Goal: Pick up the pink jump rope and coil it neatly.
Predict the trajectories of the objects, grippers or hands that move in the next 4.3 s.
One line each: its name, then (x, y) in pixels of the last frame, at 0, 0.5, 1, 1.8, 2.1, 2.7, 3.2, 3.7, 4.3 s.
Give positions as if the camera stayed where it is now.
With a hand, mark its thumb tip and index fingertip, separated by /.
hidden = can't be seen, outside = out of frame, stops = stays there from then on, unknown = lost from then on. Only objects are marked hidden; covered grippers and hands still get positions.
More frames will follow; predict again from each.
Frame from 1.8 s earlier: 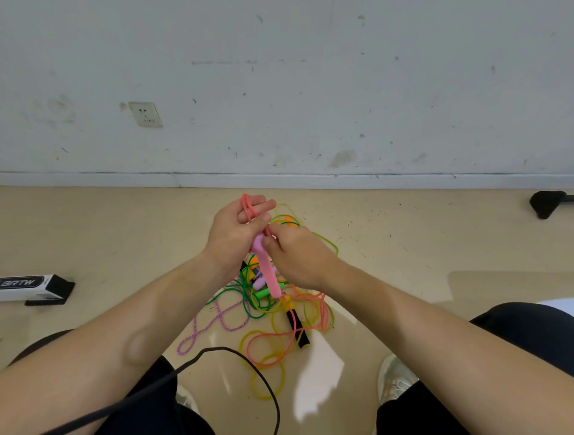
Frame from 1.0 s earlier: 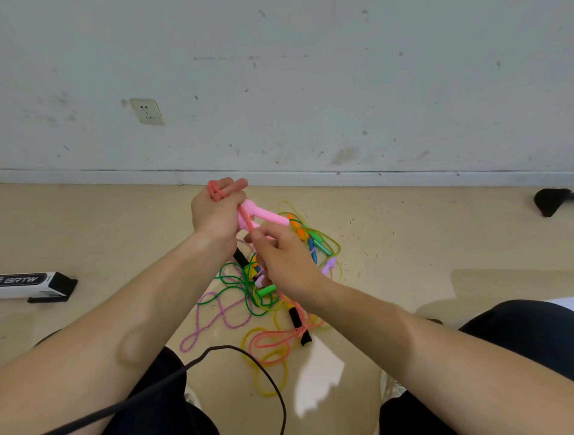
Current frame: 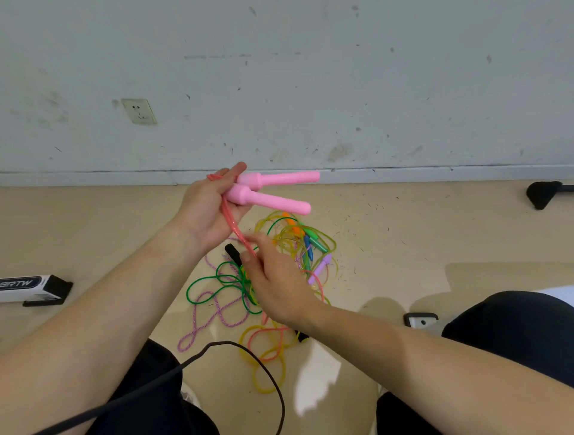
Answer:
pink jump rope: (267, 191) (257, 245) (255, 237) (269, 251) (267, 248) (267, 248) (270, 213) (269, 208) (279, 264)
left hand: (241, 177)/(247, 171) (246, 198)/(264, 201) (241, 200)/(243, 182) (266, 234)/(269, 204) (272, 243)/(272, 212) (270, 241)/(268, 215) (248, 204)/(235, 193) (263, 202)/(239, 200) (280, 265)/(277, 224)
right hand: (245, 251)/(238, 243) (290, 231)/(281, 238) (287, 232)/(280, 241) (269, 245)/(296, 242) (272, 243)/(295, 244) (282, 237)/(292, 248) (271, 239)/(267, 255) (263, 231)/(260, 246) (292, 257)/(309, 265)

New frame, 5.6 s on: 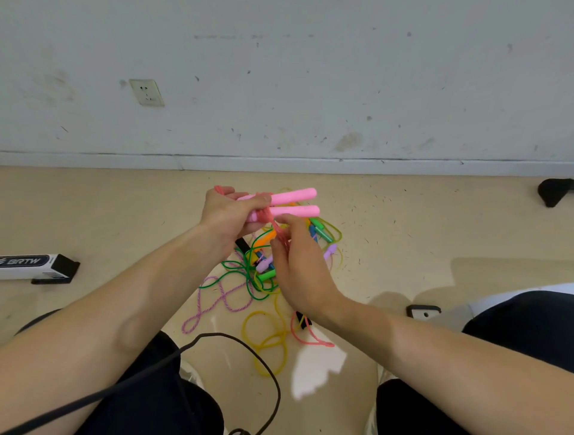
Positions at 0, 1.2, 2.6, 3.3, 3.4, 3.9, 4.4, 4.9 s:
left hand: (271, 196)/(239, 191) (282, 199)/(250, 170) (280, 197)/(255, 186) (285, 200)/(241, 169) (284, 196)/(240, 177) (282, 192)/(246, 190) (267, 182)/(230, 185) (279, 199)/(255, 190)
right hand: (276, 237)/(272, 218) (280, 226)/(275, 226) (292, 227)/(322, 242) (288, 208)/(271, 204) (291, 209)/(276, 194) (286, 220)/(272, 216) (271, 228)/(259, 223) (292, 232)/(310, 246)

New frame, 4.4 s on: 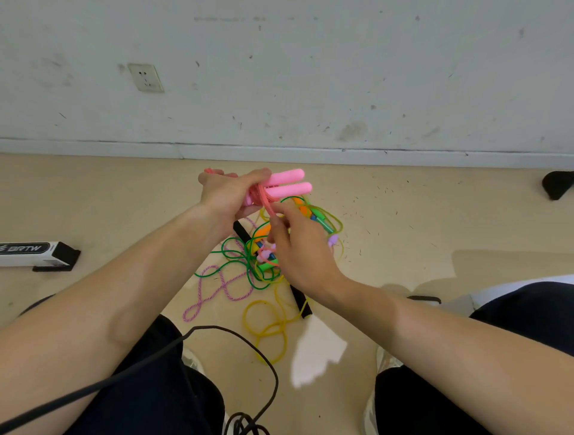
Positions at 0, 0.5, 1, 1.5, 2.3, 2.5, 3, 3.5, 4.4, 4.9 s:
pink jump rope: (268, 188) (274, 197) (282, 216) (276, 204) (267, 195) (277, 212) (281, 213) (271, 201) (266, 192) (265, 196)
left hand: (270, 168)/(231, 172) (281, 186)/(257, 177) (299, 224)/(269, 167) (282, 184)/(243, 177) (269, 176)/(232, 165) (281, 197)/(253, 173) (288, 204)/(255, 162) (281, 185)/(239, 156) (269, 175)/(225, 166) (282, 193)/(219, 167)
right hand: (273, 215)/(261, 210) (294, 220)/(312, 234) (305, 200)/(313, 219) (285, 211)/(277, 198) (292, 211)/(322, 237) (309, 227)/(328, 230) (298, 212)/(297, 228) (302, 182)/(292, 205) (326, 189)/(307, 195) (314, 204)/(299, 208)

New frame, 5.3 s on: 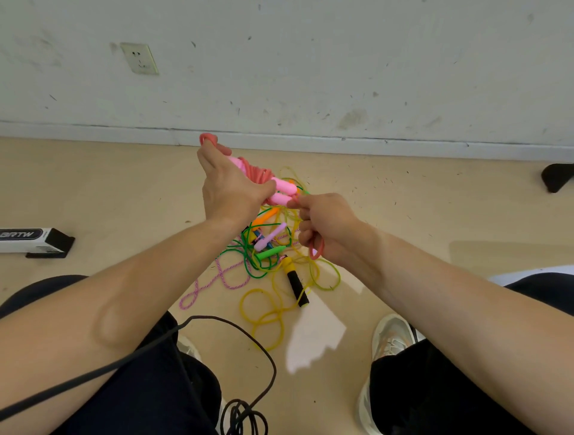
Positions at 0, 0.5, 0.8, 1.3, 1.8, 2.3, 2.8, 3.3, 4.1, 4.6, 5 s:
pink jump rope: (262, 178) (272, 186) (291, 211) (289, 220) (284, 209) (295, 221) (299, 223) (319, 230) (319, 225) (316, 227) (314, 233)
left hand: (273, 177)/(223, 142) (289, 188)/(244, 148) (303, 229)/(281, 162) (290, 234)/(282, 171) (295, 216)/(275, 167) (312, 225)/(285, 174) (315, 240)/(297, 189) (313, 185)/(310, 180) (276, 156)/(302, 166) (270, 156)/(301, 176) (283, 168)/(302, 180)
right hand: (297, 204)/(289, 207) (299, 208)/(287, 217) (308, 219)/(312, 224) (294, 218)/(296, 224) (301, 187)/(292, 223) (291, 202)/(280, 204) (286, 180)/(290, 199) (328, 126)/(324, 168) (307, 169)/(327, 189) (314, 158)/(306, 183) (295, 164)/(280, 170)

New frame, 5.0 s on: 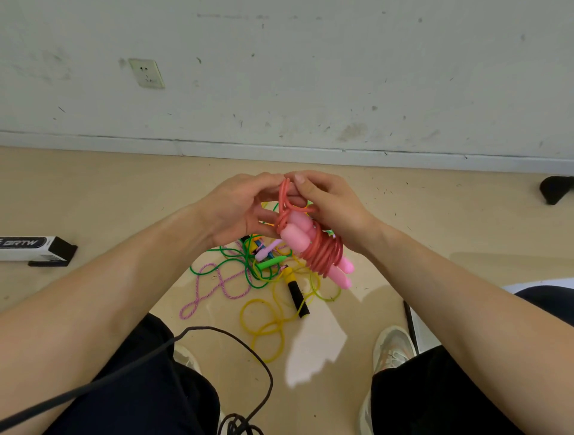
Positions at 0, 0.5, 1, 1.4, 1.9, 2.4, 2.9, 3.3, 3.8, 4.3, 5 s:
pink jump rope: (315, 245) (316, 248) (314, 247) (301, 249) (290, 244) (292, 243) (302, 250) (287, 238) (292, 241) (304, 240) (296, 204)
left hand: (285, 181)/(304, 193) (288, 182)/(305, 197) (292, 181)/(305, 194) (289, 188)/(292, 187) (289, 197)/(289, 191) (278, 190)/(282, 185) (273, 189)/(281, 178) (269, 193)/(274, 184) (274, 193)/(270, 182) (287, 182)/(280, 174) (283, 151)/(277, 142)
right hand: (296, 178)/(282, 183) (293, 182)/(294, 196) (295, 182)/(294, 189) (295, 188)/(300, 195) (294, 203)/(296, 203) (288, 198)/(301, 208) (287, 209)/(292, 219) (287, 212)/(281, 221) (289, 221)/(296, 233) (297, 219)/(300, 225) (296, 163)/(288, 166)

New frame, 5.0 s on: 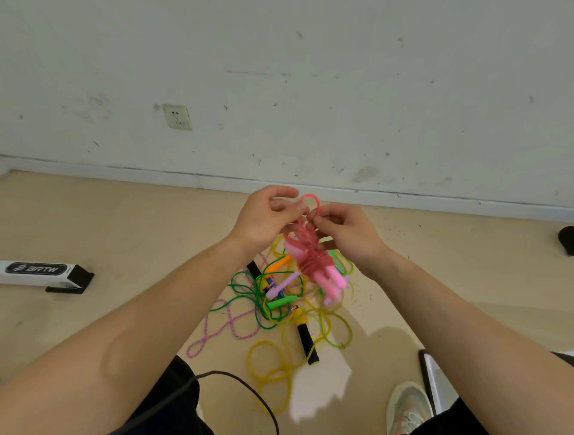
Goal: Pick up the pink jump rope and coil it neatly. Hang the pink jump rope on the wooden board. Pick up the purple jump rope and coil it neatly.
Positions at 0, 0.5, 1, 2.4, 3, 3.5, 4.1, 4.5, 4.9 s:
pink jump rope: (313, 257) (309, 182) outside outside outside outside stops
left hand: (303, 208)/(298, 198) (291, 136)/(292, 134) outside outside outside outside unknown
right hand: (315, 219)/(308, 222) (313, 134)/(306, 133) outside outside outside outside outside outside (337, 77)/(336, 81)

